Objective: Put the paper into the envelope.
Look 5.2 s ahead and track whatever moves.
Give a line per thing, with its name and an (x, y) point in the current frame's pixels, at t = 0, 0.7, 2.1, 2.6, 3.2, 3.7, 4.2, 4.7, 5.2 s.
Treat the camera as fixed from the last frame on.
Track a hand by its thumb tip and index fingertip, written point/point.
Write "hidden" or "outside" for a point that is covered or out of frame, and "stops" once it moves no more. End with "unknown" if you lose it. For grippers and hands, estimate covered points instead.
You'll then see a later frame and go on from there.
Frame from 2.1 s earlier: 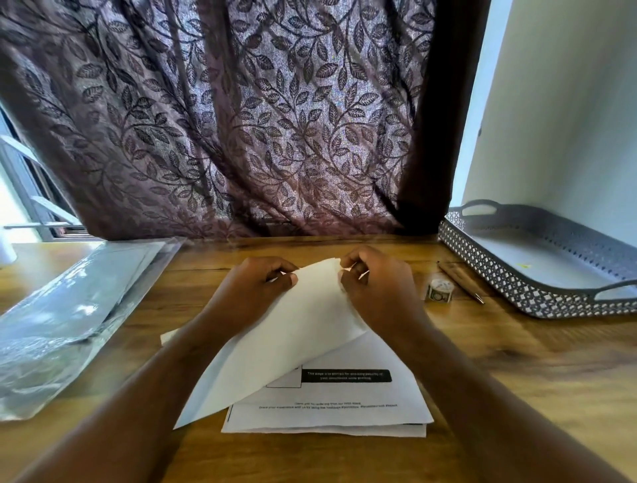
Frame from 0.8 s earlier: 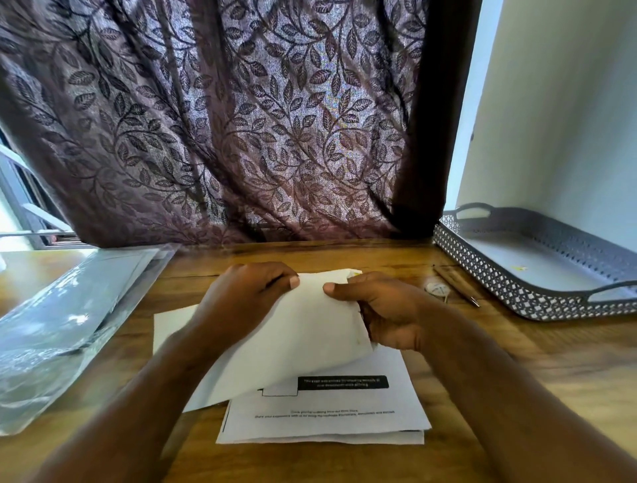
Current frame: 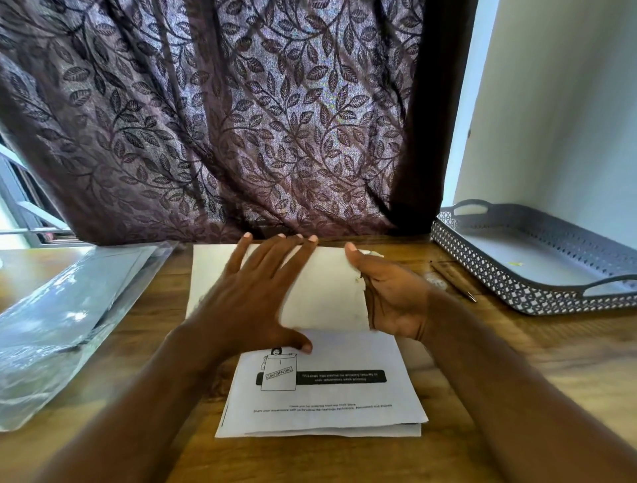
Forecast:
white envelope: (283, 289) (229, 278) (226, 269) (256, 274) (258, 272) (269, 277) (266, 273) (276, 268) (285, 276)
folded white paper: hidden (316, 301) (353, 241) (346, 254) hidden hidden hidden hidden hidden
left hand: (314, 347)/(305, 242) (261, 308)/(248, 230) (273, 307)/(248, 224) (298, 317)/(280, 229) (298, 311)/(279, 231) (310, 317)/(292, 239) (309, 315)/(282, 229) (292, 288)/(262, 216) (235, 255)/(236, 234)
right hand: (347, 249)/(317, 263) (363, 276)/(362, 279) (409, 228)/(395, 230) (363, 248)/(369, 249) (351, 242)/(336, 270) (339, 257)/(336, 293) (381, 226)/(377, 234) (337, 270)/(342, 252) (367, 249)/(374, 238)

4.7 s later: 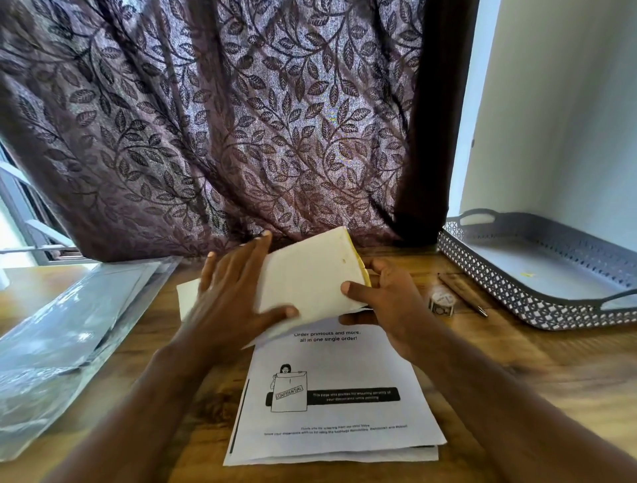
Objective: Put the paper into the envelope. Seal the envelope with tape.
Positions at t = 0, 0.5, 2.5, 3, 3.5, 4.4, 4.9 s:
white envelope: (279, 285) (291, 292) (301, 395) (319, 357) (334, 324) (332, 376) (332, 376)
left hand: (296, 306)/(264, 232) (237, 272)/(238, 250) (302, 300)/(310, 298) unknown
right hand: (341, 285)/(346, 266) (372, 264)/(379, 252) (351, 293)/(340, 287) (358, 258)/(336, 262) (361, 283)/(355, 285) (447, 296)/(449, 276) (422, 287)/(427, 288)

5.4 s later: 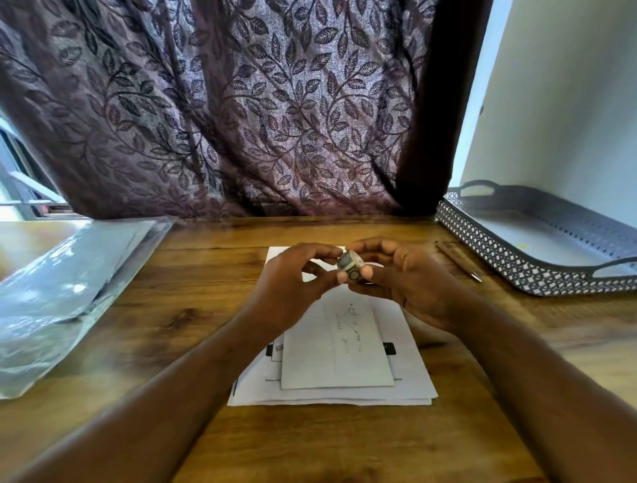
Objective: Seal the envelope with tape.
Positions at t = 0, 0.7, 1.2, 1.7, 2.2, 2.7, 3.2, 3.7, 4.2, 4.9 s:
small tape roll: (350, 265) (354, 268) (348, 265) (347, 267) (349, 265) (348, 269) (349, 263) (354, 266) (386, 253) (444, 263)
left hand: (342, 276)/(339, 251) (343, 277)/(339, 261) (334, 268)/(331, 264) (328, 266)/(328, 269) (328, 261)/(330, 266) (333, 267)/(331, 267) (326, 258)/(328, 260) (322, 258)/(325, 258) (317, 257)/(320, 258) (322, 265)/(329, 256)
right hand: (363, 272)/(353, 254) (354, 288)/(349, 256) (345, 284)/(350, 255) (345, 286)/(348, 255) (351, 281)/(350, 254) (346, 285)/(344, 252) (348, 273)/(348, 252) (351, 279)/(345, 257) (377, 262)/(387, 243) (428, 257)/(456, 248)

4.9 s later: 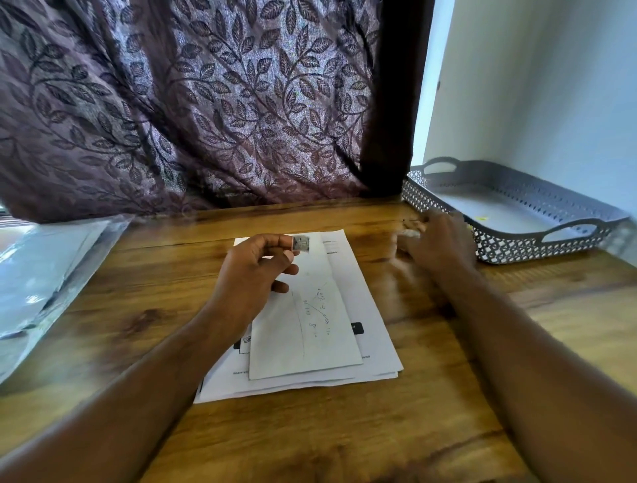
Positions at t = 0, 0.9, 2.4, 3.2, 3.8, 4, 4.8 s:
white envelope: (302, 307) (302, 307) (310, 338) stops
small piece of tape: (301, 243) (313, 246) (322, 241) (320, 258) (319, 260) (321, 259) (324, 258)
left hand: (286, 252)/(293, 242) (293, 253)/(302, 244) (327, 274)/(301, 248) (329, 271)/(316, 241) (330, 272)/(315, 257) stops
right hand: (394, 236)/(419, 225) (319, 242)/(325, 252) (323, 240)/(330, 248) (312, 258)/(331, 256) (322, 256)/(335, 252) (320, 258)/(341, 255) (319, 252)/(344, 253)

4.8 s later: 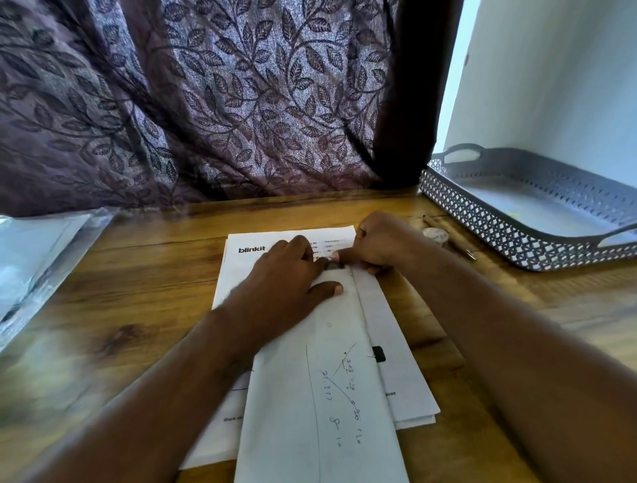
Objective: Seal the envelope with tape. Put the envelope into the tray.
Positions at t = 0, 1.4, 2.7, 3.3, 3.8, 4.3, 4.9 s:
white envelope: (317, 364) (307, 355) (339, 244) (580, 146) (540, 199) (528, 204) (525, 203)
small piece of tape: (334, 263) (333, 266) (301, 163) (547, 72) (518, 170) (495, 177) hidden
left hand: (340, 282)/(323, 263) (280, 261)/(269, 262) (296, 223)/(306, 220) (545, 244)/(532, 220) (558, 265)/(557, 240) (561, 265)/(553, 230) (546, 266)/(551, 244)
right hand: (328, 254)/(356, 255) (327, 322)/(333, 287) (404, 271)/(406, 270) outside/(628, 177) (585, 204)/(580, 199) (570, 202)/(554, 208) (519, 191)/(506, 202)

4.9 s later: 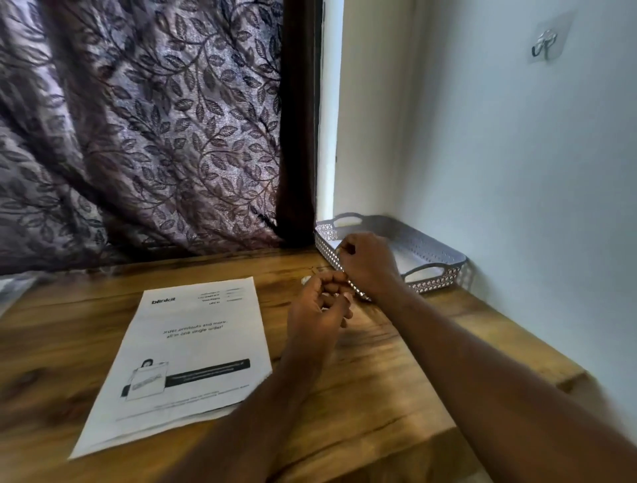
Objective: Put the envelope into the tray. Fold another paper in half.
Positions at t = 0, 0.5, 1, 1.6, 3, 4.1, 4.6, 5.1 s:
printed blinkit paper sheet: (189, 354) (189, 354) (189, 354) (194, 351) (186, 337) (168, 349) (173, 351) (167, 347)
left hand: (345, 294)/(345, 280) (189, 289)/(195, 284) (175, 317)/(158, 295) (176, 317)/(158, 294) (132, 290)/(135, 285) (153, 288)/(154, 282) (147, 289)/(150, 286) (134, 288)/(136, 284)
right hand: (343, 248)/(340, 255) (250, 297)/(248, 301) (231, 282)/(249, 275) (247, 282)/(249, 268) (253, 274)/(242, 268) (201, 285)/(199, 282) (220, 282)/(223, 289) (241, 279)/(239, 281)

